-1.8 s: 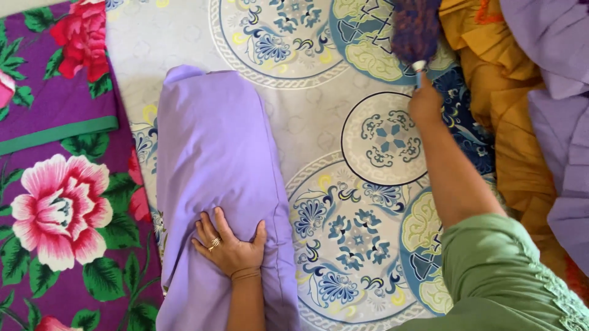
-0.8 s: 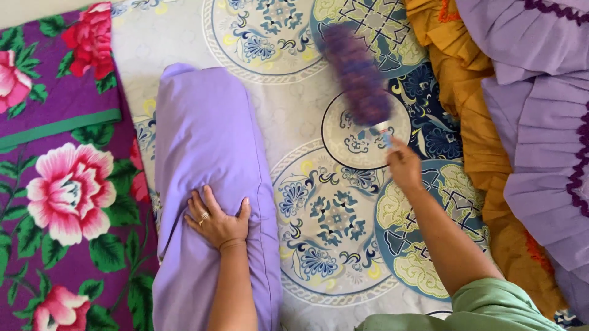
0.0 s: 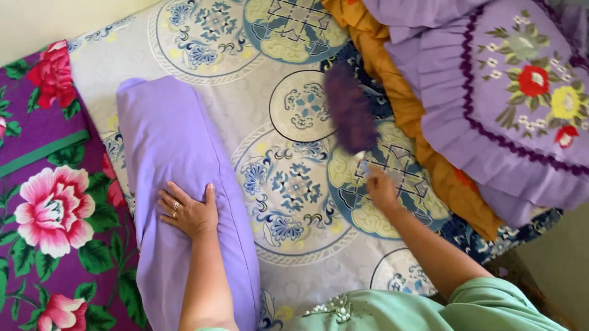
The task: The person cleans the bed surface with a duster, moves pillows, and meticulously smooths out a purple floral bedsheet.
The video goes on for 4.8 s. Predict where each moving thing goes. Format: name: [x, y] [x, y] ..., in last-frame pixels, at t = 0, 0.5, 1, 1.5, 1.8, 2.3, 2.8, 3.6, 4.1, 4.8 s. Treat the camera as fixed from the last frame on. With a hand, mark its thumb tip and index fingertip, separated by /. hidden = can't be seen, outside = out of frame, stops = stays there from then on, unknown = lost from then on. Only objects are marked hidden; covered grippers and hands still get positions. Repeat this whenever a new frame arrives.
purple-blue feather duster: [353, 123] [382, 158] [360, 207] [340, 243] [361, 227] [396, 229] [425, 233] [408, 197] [413, 230] outside
lavender bolster pillow: [189, 204] [189, 204] [189, 204] [192, 206] [194, 204] [233, 197] [249, 236] stops
left hand: [211, 188]/[170, 184] [232, 248]/[201, 238] [229, 326]/[176, 330] outside outside/[215, 327] [328, 282]/[343, 282] [298, 288]/[302, 285] [288, 328]/[263, 311] outside/[260, 328] outside
right hand: [369, 179]/[366, 176] [396, 217]/[394, 202] [402, 254]/[395, 239] [392, 280]/[382, 265] [396, 275]/[389, 259] [416, 284]/[411, 270] [436, 286]/[433, 273] [428, 252]/[423, 240] [421, 280]/[418, 271] outside

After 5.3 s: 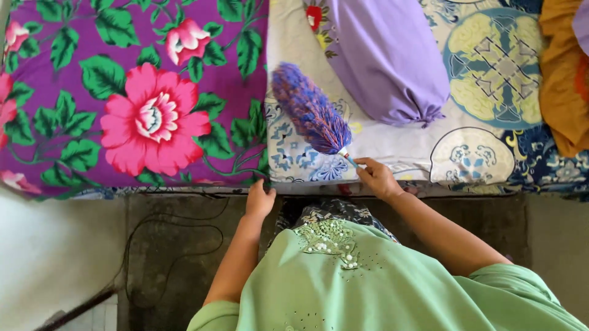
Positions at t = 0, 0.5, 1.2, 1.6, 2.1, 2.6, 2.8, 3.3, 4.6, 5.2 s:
purple-blue feather duster: [319, 121] [337, 92] [329, 84] stops
purple floral bedsheet: [129, 78] [129, 78] [127, 83] [122, 88] [119, 85] [122, 92] [123, 93] [123, 86] [100, 79] [67, 78]
left hand: [275, 190]/[264, 182] [271, 158]/[256, 156] [266, 169]/[263, 167] [268, 171]/[267, 171] [239, 142]/[252, 144] [269, 154]/[271, 160] [273, 175]/[274, 179] [225, 185]/[227, 187] [172, 183]/[184, 181] [47, 192]/[63, 184]
right hand: [359, 174]/[354, 165] [380, 143]/[374, 135] [282, 129]/[280, 123] [254, 101]/[260, 103] [255, 95]/[256, 99] [253, 145]/[261, 142] [268, 147]/[271, 148] [264, 177]/[271, 179] [247, 182]/[240, 179] [255, 165]/[252, 165]

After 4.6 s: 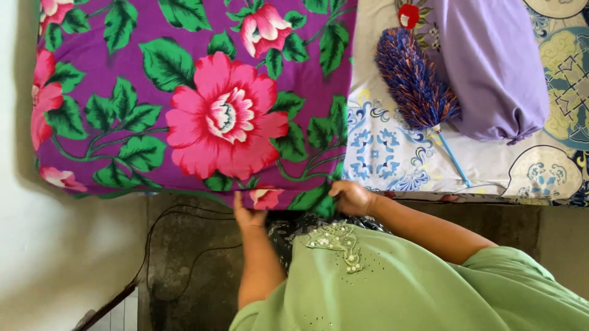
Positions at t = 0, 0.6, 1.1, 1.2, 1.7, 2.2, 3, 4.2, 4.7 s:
purple floral bedsheet: [195, 78] [221, 77] [217, 62] [215, 59] [221, 67] [224, 73] [225, 47] [223, 37] [211, 30]
left hand: [238, 189]/[248, 185] [115, 199]/[127, 189] outside/[10, 195] outside [10, 210]/[19, 205] [12, 199]/[18, 196] [97, 120]/[78, 122] [118, 133]/[81, 123] [120, 68]/[133, 85]
right hand: [331, 194]/[316, 188] [352, 180]/[344, 179] [356, 207]/[346, 201] [371, 196]/[363, 194] [372, 208]/[364, 211] [359, 212]/[364, 213] [340, 137]/[354, 136] [336, 90]/[340, 92] [367, 187]/[370, 181]

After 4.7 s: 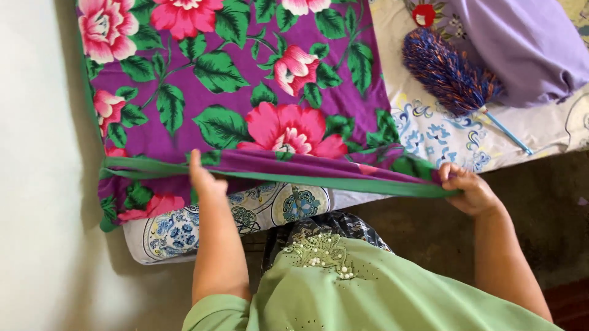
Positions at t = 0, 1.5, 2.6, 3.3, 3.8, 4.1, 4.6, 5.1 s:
purple floral bedsheet: [235, 83] [252, 97] [227, 78] [227, 78] [223, 60] [229, 69] [207, 27] [210, 28]
left hand: [192, 149]/[199, 157] [154, 248]/[143, 243] [210, 148]/[175, 145] outside outside outside outside outside
right hand: [444, 187]/[445, 181] [358, 204]/[355, 193] [382, 142]/[379, 134] outside outside outside outside outside

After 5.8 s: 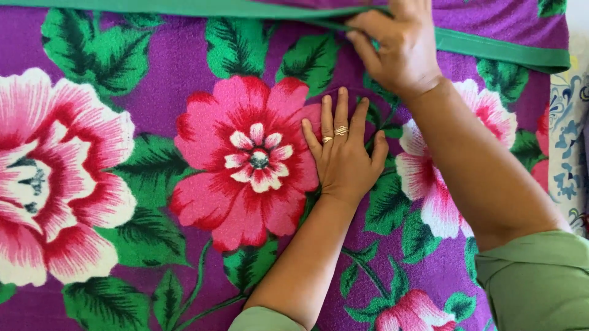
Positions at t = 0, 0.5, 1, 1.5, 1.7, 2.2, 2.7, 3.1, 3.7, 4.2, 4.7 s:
purple floral bedsheet: [276, 202] [285, 216] [278, 201] [270, 194] [271, 193] [276, 197] [273, 196] [272, 200] [269, 203] [263, 210] [282, 228]
left hand: [380, 135]/[365, 100] [246, 64]/[223, 43] outside unknown
right hand: [346, 28]/[348, 24] [346, 40]/[345, 34] [351, 38]/[347, 33] [351, 38]/[346, 29] [351, 39]/[347, 27] [353, 39]/[354, 33] [355, 52]/[354, 46] [357, 52]/[358, 46] [483, 57]/[504, 34] [557, 70]/[553, 69] [514, 182]/[553, 165]

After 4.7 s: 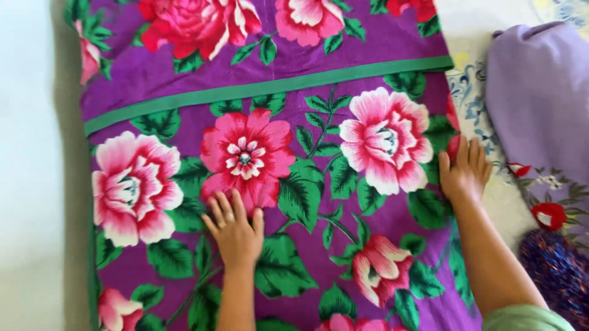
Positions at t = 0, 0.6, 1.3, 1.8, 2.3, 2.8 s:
purple floral bedsheet: [271, 211] [272, 220] [281, 237] [287, 221] stops
left hand: [259, 212]/[234, 191] outside/[300, 311] outside outside outside [183, 215]/[148, 203]
right hand: [442, 155]/[465, 136] [488, 297]/[492, 298] outside outside outside [389, 253]/[381, 227]

